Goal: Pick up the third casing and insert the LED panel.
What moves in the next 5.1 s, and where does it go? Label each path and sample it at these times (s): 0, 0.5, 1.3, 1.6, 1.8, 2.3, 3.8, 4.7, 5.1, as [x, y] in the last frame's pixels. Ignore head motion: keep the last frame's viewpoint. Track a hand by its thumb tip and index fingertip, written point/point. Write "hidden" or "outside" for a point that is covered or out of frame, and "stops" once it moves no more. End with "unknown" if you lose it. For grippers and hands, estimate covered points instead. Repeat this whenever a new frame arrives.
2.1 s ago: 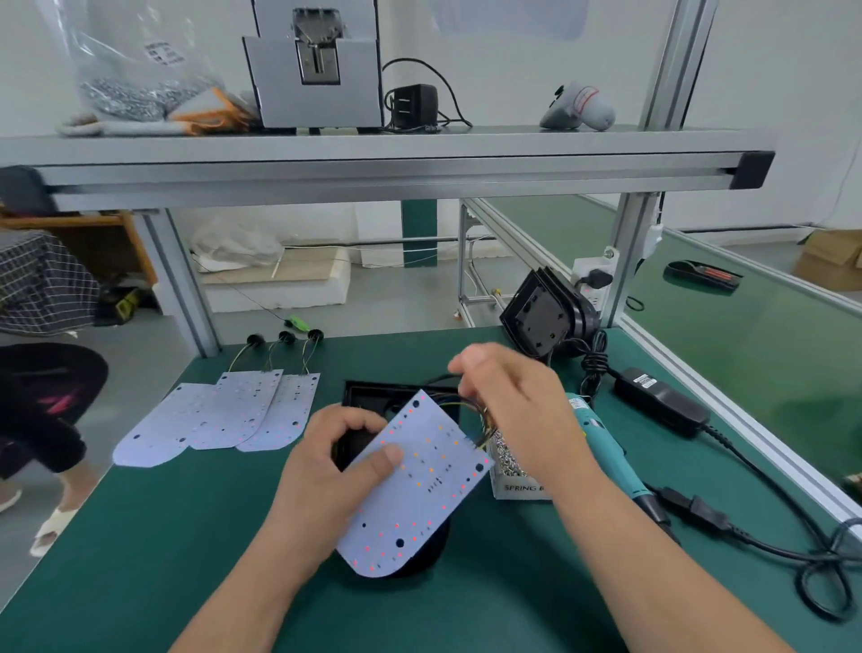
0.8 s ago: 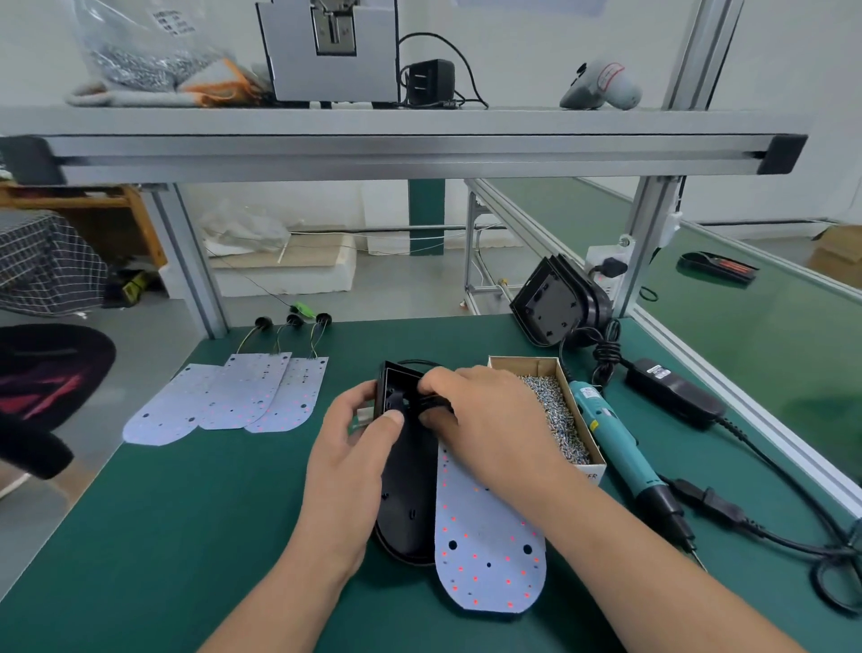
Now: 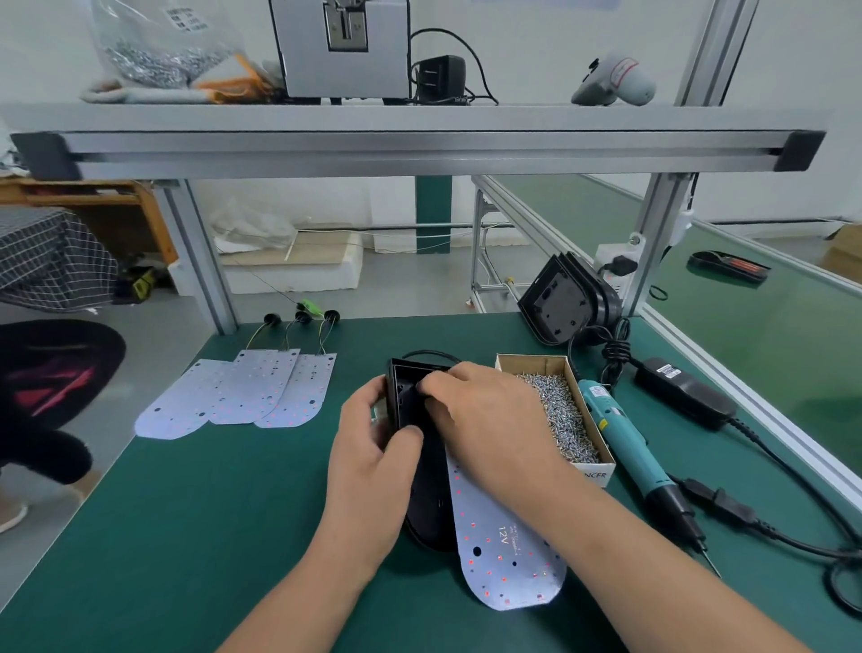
black plastic lamp casing: [424, 460] [424, 455] [430, 454] [429, 455] [430, 455] [432, 452] [430, 445] [422, 440] [432, 450]
white LED panel with cable: [501, 528] [498, 531] [502, 529] [498, 530] [501, 525] [501, 523] [498, 517] [496, 510] [456, 456]
left hand: [410, 438]/[401, 384] [407, 434]/[393, 376] [415, 428]/[408, 372] [414, 428]/[406, 367] [413, 431]/[407, 370] [427, 429]/[405, 364] [421, 438]/[416, 361] [391, 428]/[402, 391] [386, 397]/[413, 384]
right hand: [431, 393]/[428, 393] [443, 396]/[429, 369] [431, 388]/[426, 371] [438, 390]/[435, 373] [448, 395]/[438, 385] [427, 388]/[425, 378] [431, 387]/[428, 391] [497, 435]/[499, 420] [490, 391]/[490, 382]

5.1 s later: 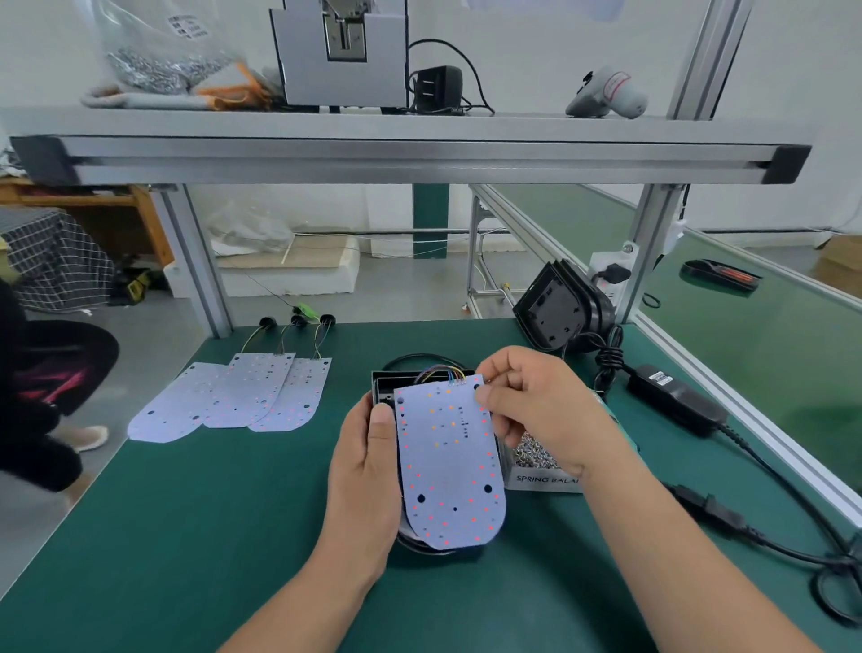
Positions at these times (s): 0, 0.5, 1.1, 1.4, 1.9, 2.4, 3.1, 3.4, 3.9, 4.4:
black plastic lamp casing: [426, 455] [427, 448] [419, 451] [407, 440] [390, 450] [411, 504] [437, 507] stops
white LED panel with cable: [450, 462] [429, 451] [416, 451] [398, 442] hidden hidden hidden hidden hidden hidden
left hand: [381, 402]/[407, 389] [402, 415]/[401, 398] [405, 414]/[416, 397] [392, 412]/[413, 408] [397, 420]/[418, 414] [355, 403]/[375, 406] [445, 438]/[454, 404] [431, 434]/[447, 423] [425, 436]/[436, 435] [426, 437]/[436, 426]
right hand: [484, 397]/[484, 388] [509, 340]/[495, 336] [448, 421]/[443, 418] [464, 390]/[471, 390] [460, 377]/[473, 380] [438, 407]/[474, 407] [442, 412]/[467, 425] [443, 406]/[458, 418] [446, 402]/[454, 414] [452, 398]/[460, 412]

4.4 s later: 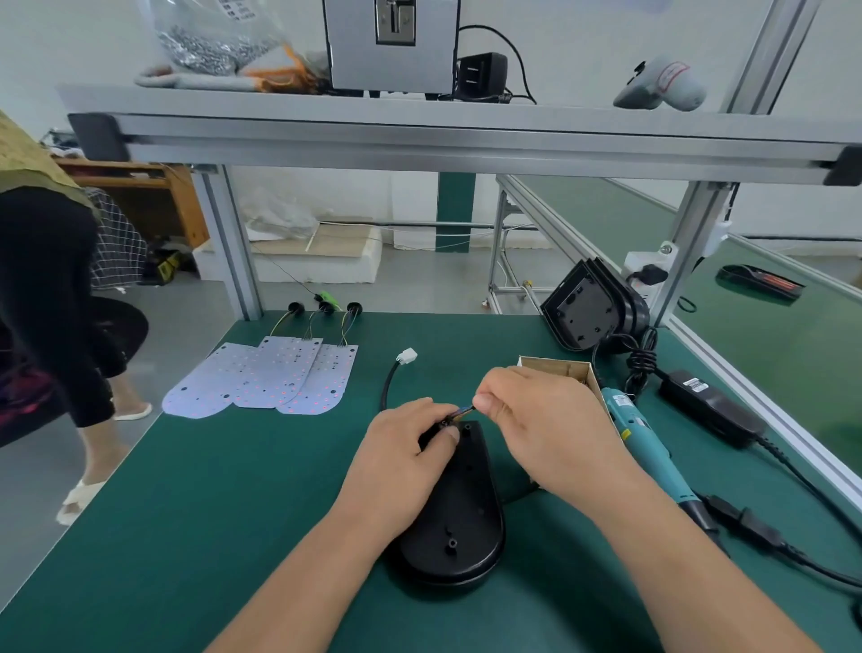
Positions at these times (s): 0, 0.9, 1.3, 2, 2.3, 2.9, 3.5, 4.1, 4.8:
black plastic lamp casing: [455, 498] [457, 492] [470, 477] [449, 455] [452, 446] [438, 443] stops
white LED panel with cable: hidden [447, 560] [467, 548] hidden hidden hidden hidden hidden hidden
left hand: [454, 429]/[464, 419] [442, 437]/[399, 464] [427, 440]/[420, 458] [433, 400]/[452, 399] [434, 398]/[457, 392] [437, 398]/[468, 402] [444, 399]/[459, 389] stops
right hand: [483, 392]/[491, 406] [478, 416]/[472, 396] [483, 411]/[480, 394] [482, 395]/[482, 367] [488, 387]/[486, 370] [490, 386]/[479, 376] [486, 384]/[477, 374] [485, 382]/[482, 386] [485, 383]/[475, 369]

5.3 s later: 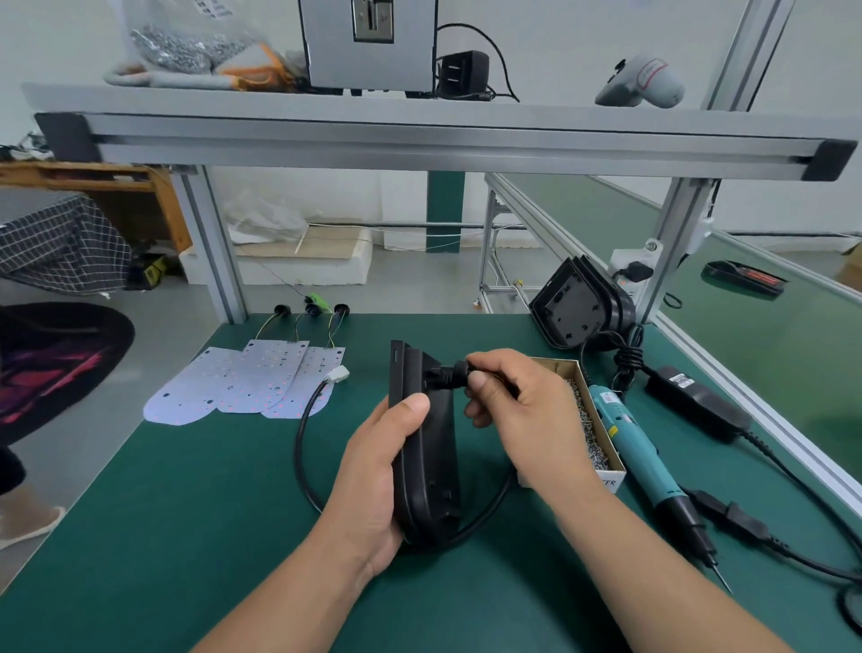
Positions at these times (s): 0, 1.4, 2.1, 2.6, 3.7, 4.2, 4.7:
black plastic lamp casing: [426, 447] [419, 448] [427, 445] [429, 445] [425, 440] [480, 435] [434, 431]
left hand: [423, 400]/[441, 397] [425, 409]/[450, 396] [435, 409]/[449, 384] [438, 413]/[446, 383] [449, 417]/[454, 381] [453, 434]/[402, 364] [399, 398]/[421, 404]
right hand: [478, 377]/[464, 363] [479, 380]/[460, 368] [464, 382]/[453, 370] [466, 379]/[463, 367] [467, 373]/[460, 376] [465, 402]/[448, 390] [465, 369]/[453, 353]

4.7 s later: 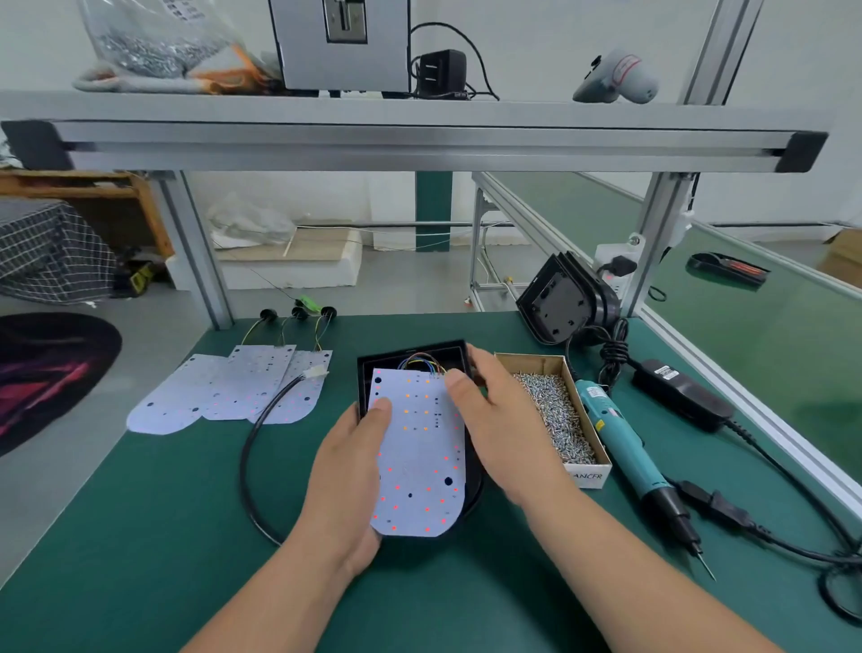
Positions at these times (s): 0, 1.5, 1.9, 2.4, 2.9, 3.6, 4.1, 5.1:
black plastic lamp casing: [420, 431] [416, 419] [436, 438] [425, 429] [412, 411] [422, 386] [424, 378] [453, 391]
white LED panel with cable: [418, 451] [417, 422] [435, 442] [426, 431] [414, 414] [423, 389] [423, 380] [476, 391]
left hand: [384, 399]/[408, 405] [377, 389]/[391, 373] [392, 401]/[408, 380] [380, 396]/[409, 397] [382, 402]/[403, 384] [428, 455]/[416, 395] [425, 427]/[406, 372] [452, 456]/[434, 373]
right hand: [450, 368]/[437, 352] [426, 406]/[449, 328] [462, 386]/[468, 382] [481, 358]/[485, 332] [408, 474]/[451, 334] [441, 443]/[440, 356] [437, 398]/[454, 340] [488, 379]/[478, 337]

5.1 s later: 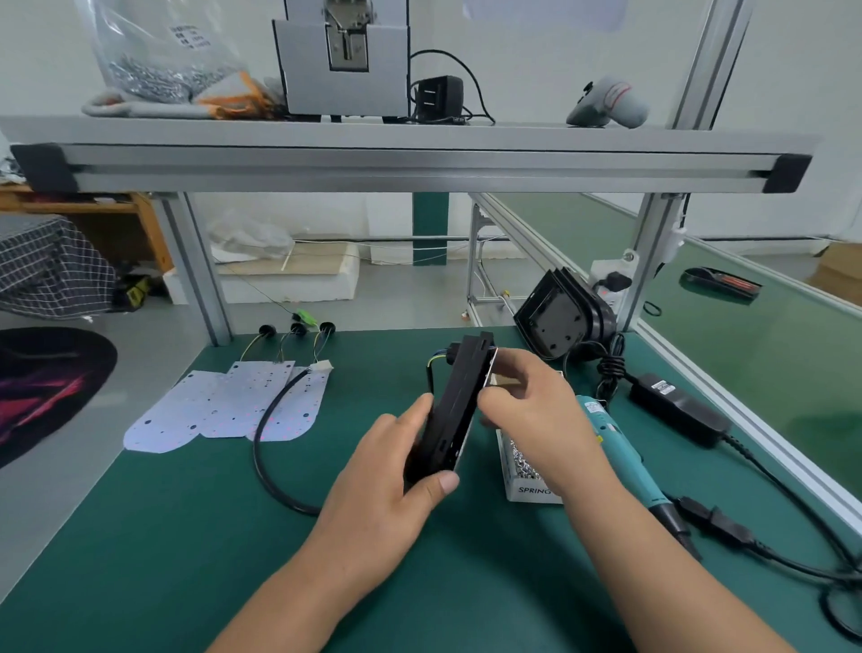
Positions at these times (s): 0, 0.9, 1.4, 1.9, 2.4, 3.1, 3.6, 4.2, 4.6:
black plastic lamp casing: [453, 408] [455, 436] [463, 440] [458, 448] [434, 476] [428, 496] [403, 486] [406, 497] [412, 495]
white LED panel with cable: [475, 408] [459, 430] [465, 439] [456, 449] [434, 477] [431, 496] [399, 483] [404, 497] [408, 495]
left hand: [452, 474]/[434, 390] [404, 439]/[421, 395] [428, 459]/[427, 416] [412, 486]/[422, 444] [415, 433]/[416, 428] [408, 417]/[427, 427] [390, 407]/[436, 433] [385, 411]/[435, 434] [403, 418]/[438, 435]
right hand: [487, 396]/[477, 353] [480, 393]/[500, 370] [487, 393]/[473, 354] [478, 397]/[477, 383] [466, 376]/[469, 409] [498, 356]/[460, 382] [444, 422]/[446, 437] [464, 427]/[434, 431] [455, 428]/[440, 440]

